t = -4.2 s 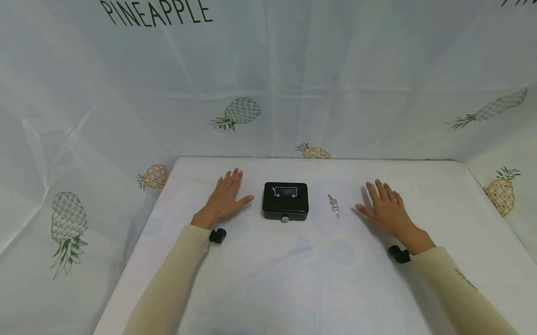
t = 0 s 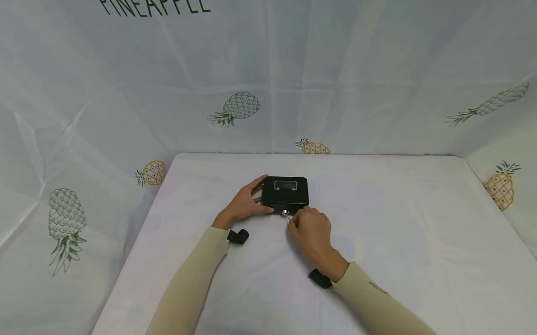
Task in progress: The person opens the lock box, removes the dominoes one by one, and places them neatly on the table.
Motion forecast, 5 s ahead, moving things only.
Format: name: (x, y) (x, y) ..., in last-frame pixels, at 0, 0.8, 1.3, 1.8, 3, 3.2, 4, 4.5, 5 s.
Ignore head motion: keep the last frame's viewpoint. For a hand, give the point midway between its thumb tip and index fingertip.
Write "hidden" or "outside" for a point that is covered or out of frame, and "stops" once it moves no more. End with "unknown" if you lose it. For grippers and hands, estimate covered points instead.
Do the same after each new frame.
right hand: (297, 226) (293, 226) (290, 222) (287, 224) (288, 228) (291, 226) (301, 198) stops

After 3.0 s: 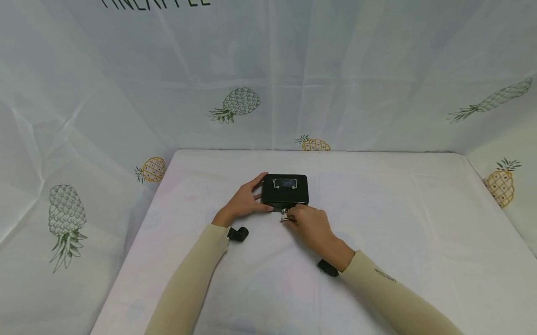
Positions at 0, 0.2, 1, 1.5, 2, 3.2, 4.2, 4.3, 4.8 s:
right hand: (288, 225) (291, 223) (301, 195) stops

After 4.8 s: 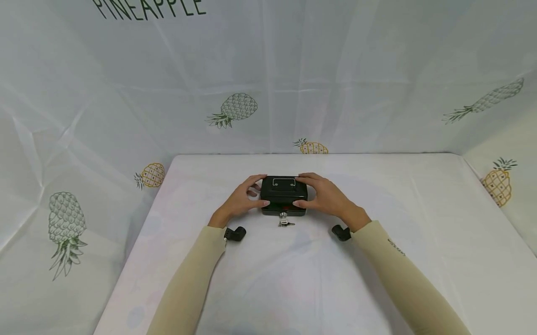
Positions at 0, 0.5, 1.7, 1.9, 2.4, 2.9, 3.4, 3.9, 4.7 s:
left hand: (268, 190) (268, 189) (268, 187) (267, 186) (268, 185) (269, 184) (267, 183) (268, 181) (267, 178)

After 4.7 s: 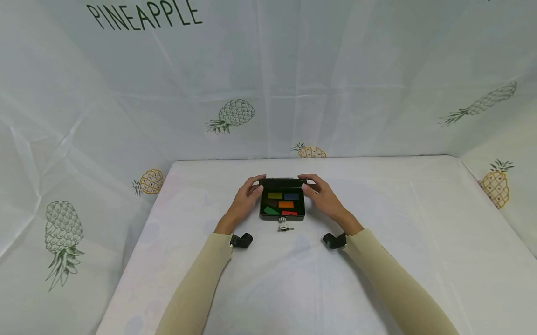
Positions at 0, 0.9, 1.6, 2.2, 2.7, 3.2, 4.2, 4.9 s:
black lock box lid: (282, 183) (282, 182) (282, 179) (282, 176) (282, 175) stops
left hand: (265, 183) (263, 180) (260, 178) (260, 178) (260, 178) (261, 179) (266, 191) (267, 200)
right hand: (302, 182) (305, 178) (306, 176) (306, 173) (307, 173) (307, 172) (305, 180) (300, 200)

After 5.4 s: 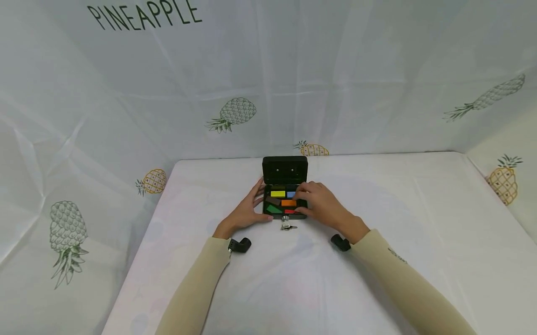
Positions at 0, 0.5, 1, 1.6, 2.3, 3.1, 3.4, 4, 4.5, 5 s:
red domino: (291, 212) (291, 212) (291, 212) (290, 211) (291, 211) (291, 208) (293, 200) (310, 190) (326, 186) (330, 184)
right hand: (296, 209) (296, 211) (297, 211) (296, 211) (296, 212) (295, 209) (297, 204) (317, 193) (332, 189) (337, 188)

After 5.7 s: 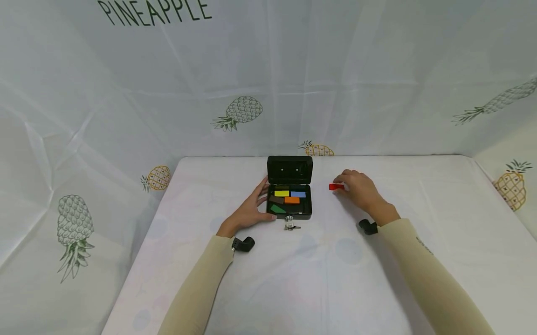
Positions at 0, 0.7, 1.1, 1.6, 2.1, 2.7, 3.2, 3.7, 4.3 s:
orange domino: (292, 200) (292, 200) (292, 200) (291, 200) (293, 203) (297, 199) (316, 189) (344, 186) (354, 188)
right hand: (340, 189) (305, 199) (296, 202) (295, 204) (295, 205) (299, 202) (319, 193) (349, 190) (360, 192)

